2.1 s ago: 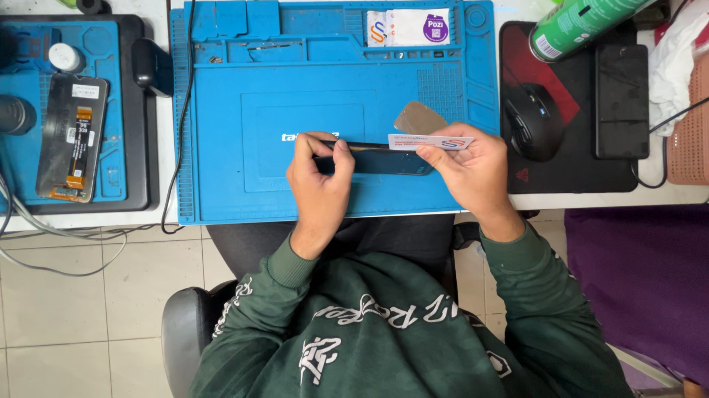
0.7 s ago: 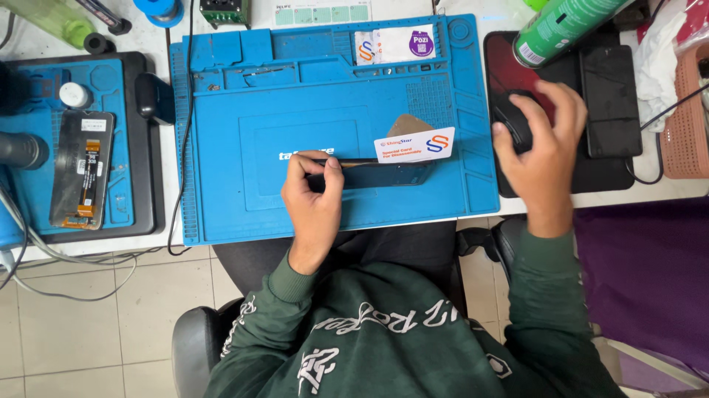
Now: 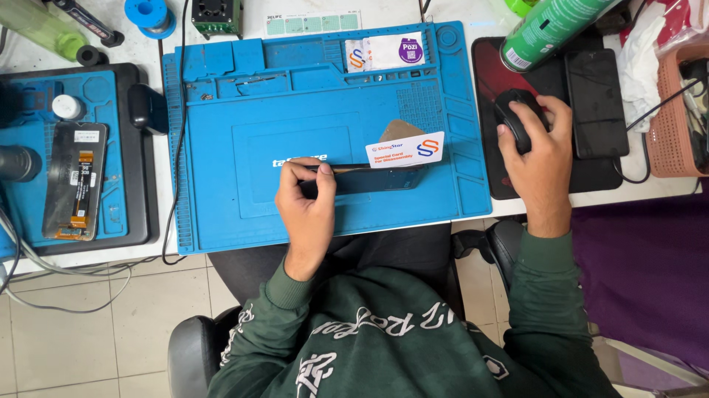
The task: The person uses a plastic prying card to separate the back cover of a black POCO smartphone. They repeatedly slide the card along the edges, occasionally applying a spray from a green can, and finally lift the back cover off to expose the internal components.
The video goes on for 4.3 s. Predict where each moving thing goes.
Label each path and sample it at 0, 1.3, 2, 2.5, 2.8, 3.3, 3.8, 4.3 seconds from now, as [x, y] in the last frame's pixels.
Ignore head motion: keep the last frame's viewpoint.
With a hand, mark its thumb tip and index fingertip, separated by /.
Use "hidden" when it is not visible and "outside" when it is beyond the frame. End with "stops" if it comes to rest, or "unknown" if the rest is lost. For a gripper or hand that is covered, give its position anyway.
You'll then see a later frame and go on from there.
white plastic prying card: [405, 150] [408, 163] [415, 168] [416, 169] [413, 167] [408, 164] [405, 163] [401, 162]
right hand: [503, 130]/[514, 110] [392, 169]/[398, 161] [400, 169]/[404, 165] [400, 170]/[407, 168] [397, 168]/[407, 167] [393, 167]/[400, 162] [390, 166]/[396, 160] [387, 165]/[393, 160]

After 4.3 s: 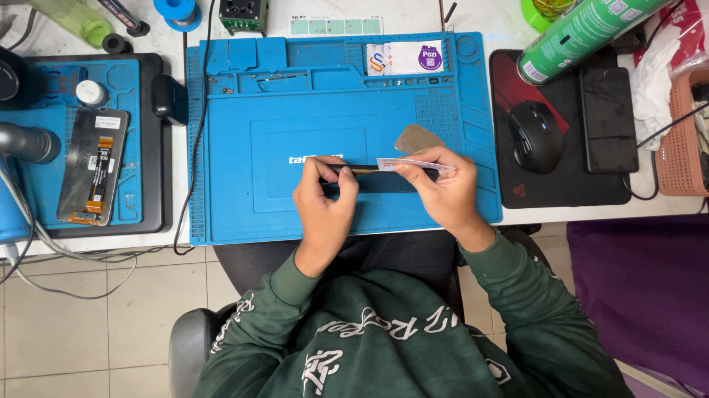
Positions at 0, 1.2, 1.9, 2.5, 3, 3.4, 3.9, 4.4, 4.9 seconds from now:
white plastic prying card: [415, 165] [456, 154] [432, 152] [428, 160] [427, 162] [446, 159] [430, 164] [436, 161] [445, 158]
left hand: [347, 169]/[332, 179] [345, 171]/[331, 174] [360, 174]/[352, 170] [390, 187]/[385, 169] [392, 190]/[390, 166] [398, 199]/[389, 164] [397, 199]/[386, 170] [394, 199]/[384, 171] [408, 197]/[388, 168]
right hand: [401, 167]/[407, 163] [438, 158]/[450, 152] [415, 168]/[421, 152] [412, 174]/[421, 159] [413, 171]/[417, 153] [428, 171]/[428, 153] [413, 174]/[415, 156] [421, 178]/[422, 161] [436, 174]/[441, 137]

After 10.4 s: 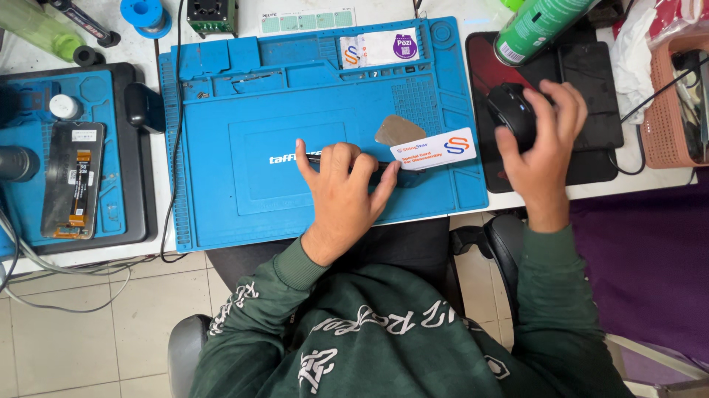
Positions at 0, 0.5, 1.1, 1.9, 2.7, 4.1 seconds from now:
white plastic prying card: [433, 148] [432, 157] [436, 162] [427, 165] [419, 160] [439, 155]
left hand: [395, 166]/[371, 170] [393, 173]/[373, 173] [386, 170]/[371, 165] [392, 178]/[381, 162] [410, 184]/[374, 166] [390, 186]/[364, 167]
right hand: [491, 129]/[522, 91] [416, 172]/[417, 155] [419, 169]/[421, 156] [413, 169]/[417, 155] [404, 165]/[409, 155] [436, 159]/[429, 155]

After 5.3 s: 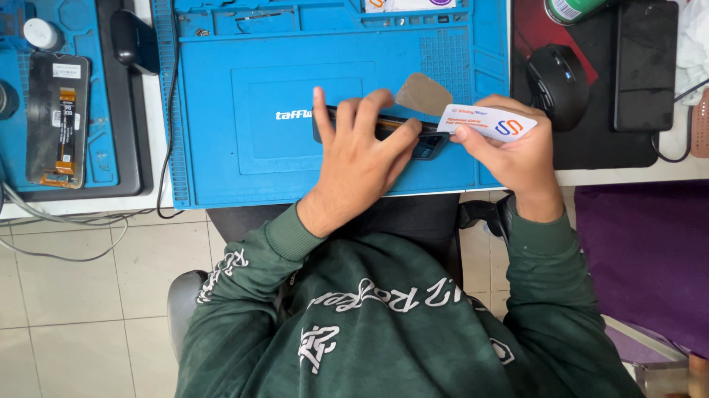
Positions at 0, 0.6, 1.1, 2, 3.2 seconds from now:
black POCO smartphone: [381, 129] [377, 127] [377, 127] [363, 126] [367, 127]
black phone back cover: [381, 137] [377, 134] [377, 134] [355, 126] [347, 117]
white plastic prying card: [486, 123] [488, 119] [488, 121] [457, 106] [451, 83]
left hand: [411, 143]/[412, 128] [405, 146]/[421, 130] [404, 145]/[424, 134] [383, 121]/[388, 106] [372, 165]/[379, 96]
right hand: [459, 128]/[460, 117] [454, 130]/[458, 116] [456, 133]/[459, 115] [435, 119]/[442, 94] [416, 102]/[420, 98]

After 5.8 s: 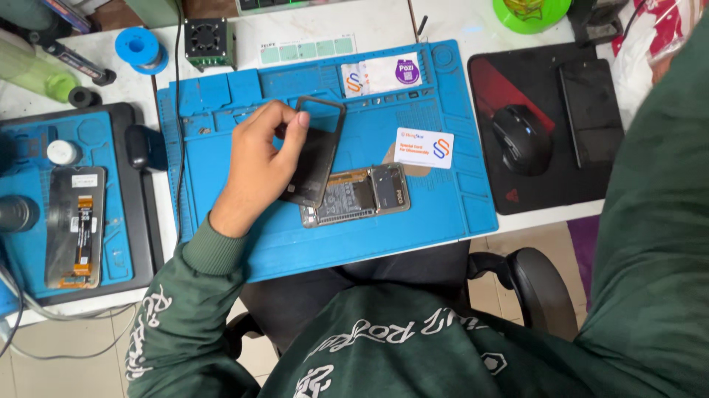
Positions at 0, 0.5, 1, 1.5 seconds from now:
left hand: [307, 116]/[296, 126] [293, 121]/[287, 138] [269, 172]/[273, 180] [228, 299]/[227, 300]

